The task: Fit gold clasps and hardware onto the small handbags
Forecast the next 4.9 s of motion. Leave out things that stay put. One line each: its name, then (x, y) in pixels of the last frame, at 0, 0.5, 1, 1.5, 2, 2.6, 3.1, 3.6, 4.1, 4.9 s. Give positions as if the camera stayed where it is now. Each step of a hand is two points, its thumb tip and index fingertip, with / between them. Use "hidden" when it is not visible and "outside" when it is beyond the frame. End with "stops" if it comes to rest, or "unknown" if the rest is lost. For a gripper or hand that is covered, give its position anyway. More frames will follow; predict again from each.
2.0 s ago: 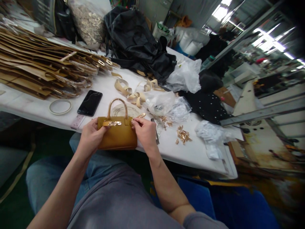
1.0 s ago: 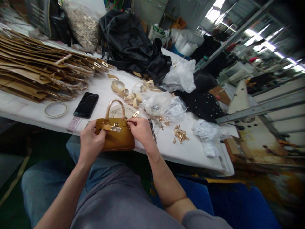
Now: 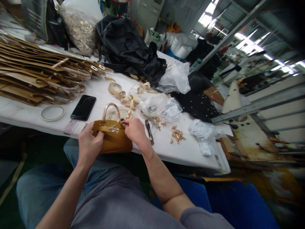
small mustard handbag with beige lining: (112, 137) (111, 139) (113, 141) (113, 141) (120, 144) (106, 144) (104, 145) (107, 146) (91, 153) hidden
left hand: (104, 129)/(106, 123) (108, 129)/(107, 123) (111, 131)/(110, 123) (111, 130)/(110, 122) (106, 136)/(106, 126) (84, 138)/(92, 130) (91, 141)/(90, 131) (95, 145)/(93, 131) (78, 145)/(75, 132) unknown
right hand: (124, 124)/(121, 123) (124, 124)/(121, 123) (124, 124)/(121, 123) (126, 124)/(123, 119) (138, 127)/(133, 124) (122, 130)/(124, 127) (118, 131)/(119, 128) (126, 130)/(125, 127) (116, 140)/(132, 125) (28, 200)/(57, 148)

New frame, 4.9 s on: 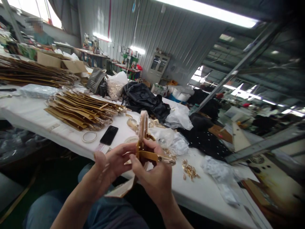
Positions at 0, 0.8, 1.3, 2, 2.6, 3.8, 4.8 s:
small mustard handbag with beige lining: (139, 156) (148, 158) (137, 154) (137, 153) (138, 153) (141, 153) (144, 154)
left hand: (101, 148)/(141, 145) (138, 157)/(141, 149) (134, 136)/(130, 140) (135, 138)/(130, 141) (135, 141)/(130, 144) (136, 141)/(132, 142) (138, 141)/(138, 142)
right hand: (132, 154)/(141, 139) (170, 141)/(168, 136) (150, 141)/(148, 139) (149, 145)/(150, 145) (150, 146)/(151, 146) (151, 144)/(151, 145) (155, 147)/(157, 143)

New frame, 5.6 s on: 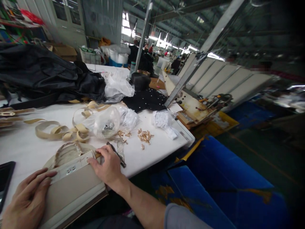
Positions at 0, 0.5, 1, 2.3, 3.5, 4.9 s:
small mustard handbag with beige lining: (71, 190) (74, 188) (73, 188) (70, 188) (69, 189) (52, 214)
right hand: (88, 162)/(95, 152) (123, 126)/(123, 118) (115, 132)/(111, 128) (95, 130)/(87, 109) (99, 117)/(97, 118) (74, 179)/(74, 176)

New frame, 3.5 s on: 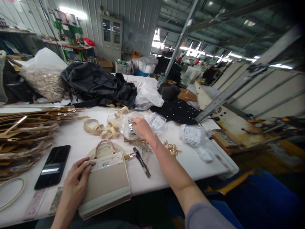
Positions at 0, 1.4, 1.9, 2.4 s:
small mustard handbag with beige lining: (107, 182) (97, 199) (93, 183) (86, 192)
left hand: (91, 166)/(94, 164) (77, 187)/(81, 178) (72, 177)/(76, 166) (44, 207)/(46, 194)
right hand: (134, 123)/(131, 123) (114, 175)/(113, 172) (106, 164)/(110, 157) (106, 175)/(112, 160)

